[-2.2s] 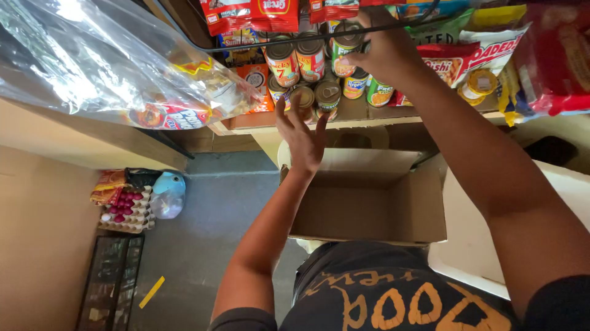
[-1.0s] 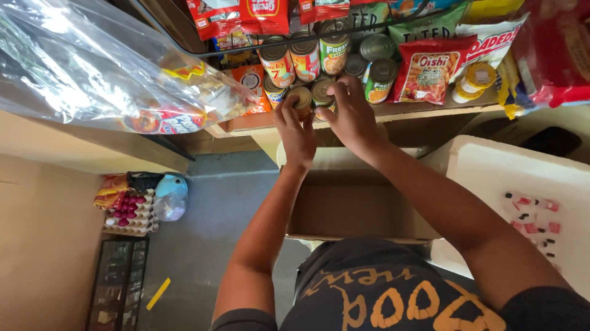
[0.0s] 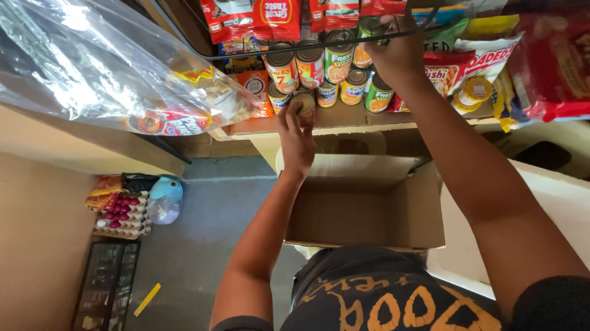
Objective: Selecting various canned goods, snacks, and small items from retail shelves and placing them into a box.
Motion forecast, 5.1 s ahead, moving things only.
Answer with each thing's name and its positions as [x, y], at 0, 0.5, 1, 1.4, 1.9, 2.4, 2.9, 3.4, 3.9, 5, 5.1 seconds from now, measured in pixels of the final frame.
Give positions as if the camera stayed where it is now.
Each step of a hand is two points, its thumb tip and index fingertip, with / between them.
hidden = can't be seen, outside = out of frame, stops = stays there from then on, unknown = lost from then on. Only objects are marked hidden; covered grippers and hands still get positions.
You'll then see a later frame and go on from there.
green Fresca tuna can: [379, 92] [379, 92] [379, 92] [379, 92] [379, 92] [379, 92] [380, 91] [391, 49] [370, 68] [367, 63] [368, 64]
small red can with gold lid: [302, 108] [302, 107] [302, 107] [302, 108] [302, 107] [302, 107] [303, 108] [303, 108] [310, 109] [337, 103] [338, 103]
left hand: [311, 120]/[299, 102] [311, 120]/[297, 101] [310, 121]/[298, 102] [311, 121]/[297, 102] [311, 121]/[298, 102] [310, 122]/[298, 101] [311, 122]/[299, 102] [310, 121]/[299, 103] [317, 123]/[307, 104] [345, 118]/[333, 96] [344, 117]/[334, 96]
right hand: [365, 43]/[386, 13] [360, 37]/[369, 26] [361, 38]/[374, 24] [358, 39]/[374, 24] [364, 43]/[380, 4] [378, 105]/[393, 69] [384, 102]/[393, 77] [397, 52]/[416, 30] [378, 74]/[395, 47] [364, 70]/[382, 46] [365, 72]/[382, 48]

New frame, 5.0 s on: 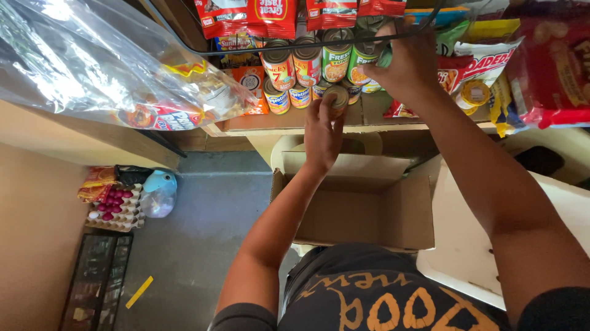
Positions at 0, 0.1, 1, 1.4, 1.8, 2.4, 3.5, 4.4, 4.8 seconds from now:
green Fresca tuna can: [364, 62] [365, 62] [380, 83] [374, 97] [375, 96] [379, 90] [320, 103] [321, 101] [320, 97]
small red can with gold lid: [335, 101] [336, 101] [338, 103] [344, 102] [349, 102] [358, 101] [294, 105] [295, 104] [295, 99]
left hand: [342, 116]/[332, 93] [342, 116]/[332, 94] [344, 117]/[335, 93] [350, 115]/[340, 92] [356, 117]/[346, 93] [364, 116]/[347, 90] [306, 116]/[276, 99] [307, 118]/[282, 102] [309, 115]/[277, 101]
right hand: [363, 68]/[382, 44] [364, 71]/[382, 47] [381, 96]/[400, 74] [372, 109]/[385, 86] [378, 107]/[388, 85] [374, 110]/[383, 77] [314, 122]/[330, 89] [314, 120]/[331, 97] [316, 122]/[333, 94]

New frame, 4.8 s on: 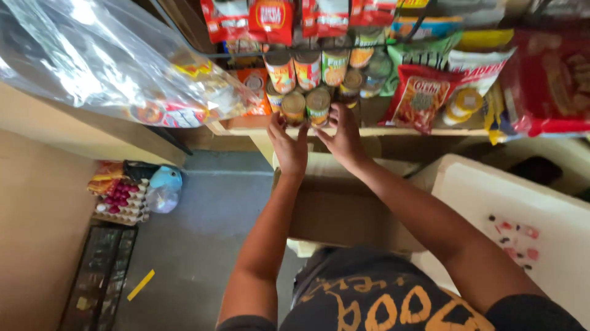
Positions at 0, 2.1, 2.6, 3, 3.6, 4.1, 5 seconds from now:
large red can with silver lid: hidden hidden hidden hidden [355, 117] [343, 115] [339, 109]
left hand: [307, 124]/[276, 110] outside outside unknown

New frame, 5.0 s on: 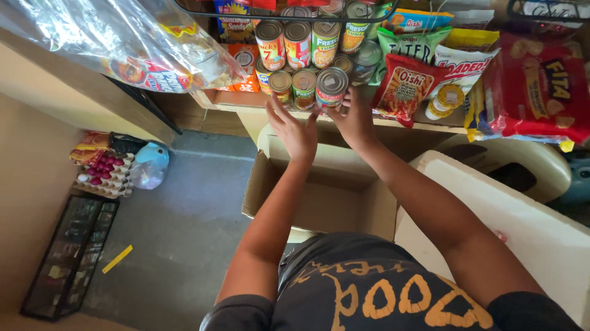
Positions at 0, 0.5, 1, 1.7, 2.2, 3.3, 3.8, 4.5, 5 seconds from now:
red Oishi prawn crackers bag: [406, 89] [406, 89] [406, 89] [406, 89] [406, 89] [386, 81] [384, 81] [382, 86] [390, 91]
left hand: [318, 111]/[271, 95] [303, 105]/[258, 91] [308, 103]/[259, 94] [310, 105]/[259, 97] [315, 105]/[258, 93] [380, 106]/[362, 80] [382, 107]/[359, 75] [388, 107]/[363, 72] [378, 172]/[366, 144]
right hand: [323, 110]/[340, 85] [316, 109]/[330, 91] [315, 111]/[329, 94] [317, 113]/[329, 98] [326, 114]/[345, 93] [381, 112]/[402, 94] [383, 115]/[402, 96] [386, 118]/[409, 99] [417, 168]/[431, 156]

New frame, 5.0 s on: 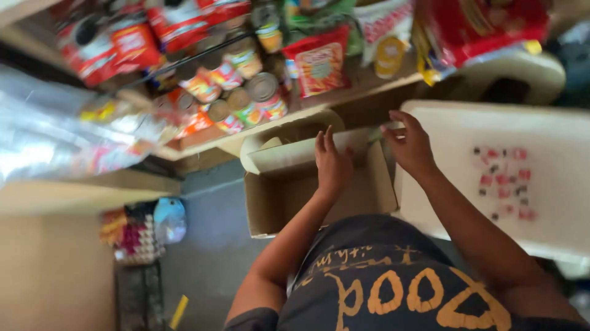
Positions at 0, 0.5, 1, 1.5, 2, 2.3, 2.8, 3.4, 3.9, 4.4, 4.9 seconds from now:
small clear bottle with red label and black cap: hidden hidden hidden hidden [511, 152] [533, 164] [566, 165] [527, 187] [474, 170] [478, 167] [489, 172]
left hand: [348, 148]/[325, 127] [474, 176]/[476, 162] [495, 162]/[495, 154] [475, 164]/[471, 154] [504, 154]/[498, 143] [527, 151]/[519, 168] [540, 156]/[542, 165] [517, 199]/[513, 180] [482, 185]/[471, 162] [462, 192]/[462, 166] [458, 188]/[468, 167]
right hand: [381, 129]/[390, 112] [479, 174]/[486, 164] [503, 167]/[504, 163] [501, 153]/[503, 153] [517, 157]/[513, 143] [549, 161]/[543, 154] outside [548, 188]/[546, 177] [482, 174]/[490, 142] [501, 164]/[487, 133] [501, 179]/[492, 131]

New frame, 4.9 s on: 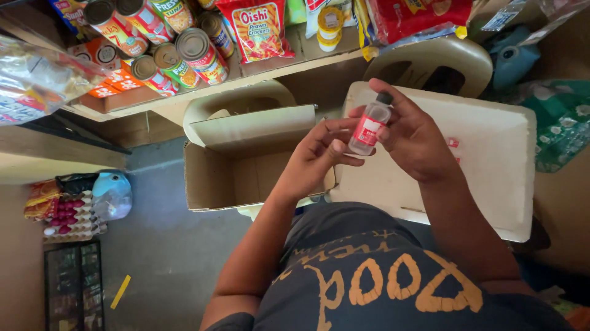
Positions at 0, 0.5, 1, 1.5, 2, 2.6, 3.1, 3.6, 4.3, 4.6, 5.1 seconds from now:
small clear bottle with red label and black cap: [371, 125] [378, 124] [391, 116] [362, 116] [370, 124] [355, 108] [359, 116] [350, 117] [345, 115] [347, 115] [344, 110]
left hand: [343, 142]/[356, 122] [376, 157]/[366, 123] [361, 142]/[373, 122] [371, 136]/[354, 108] [372, 143]/[372, 119] [362, 125]/[350, 102] [354, 126]/[351, 92] [352, 127]/[342, 88] [349, 127]/[339, 87] [350, 124]/[338, 87] [350, 121]/[341, 85]
right hand: [378, 131]/[376, 83] [393, 100]/[384, 88] [425, 91]/[391, 81] [371, 119]/[370, 86] [394, 105]/[375, 101] [375, 115]/[383, 91] [374, 118]/[366, 96] [356, 135]/[360, 103] [357, 124]/[356, 103] [362, 118]/[358, 103] [358, 118]/[358, 105]

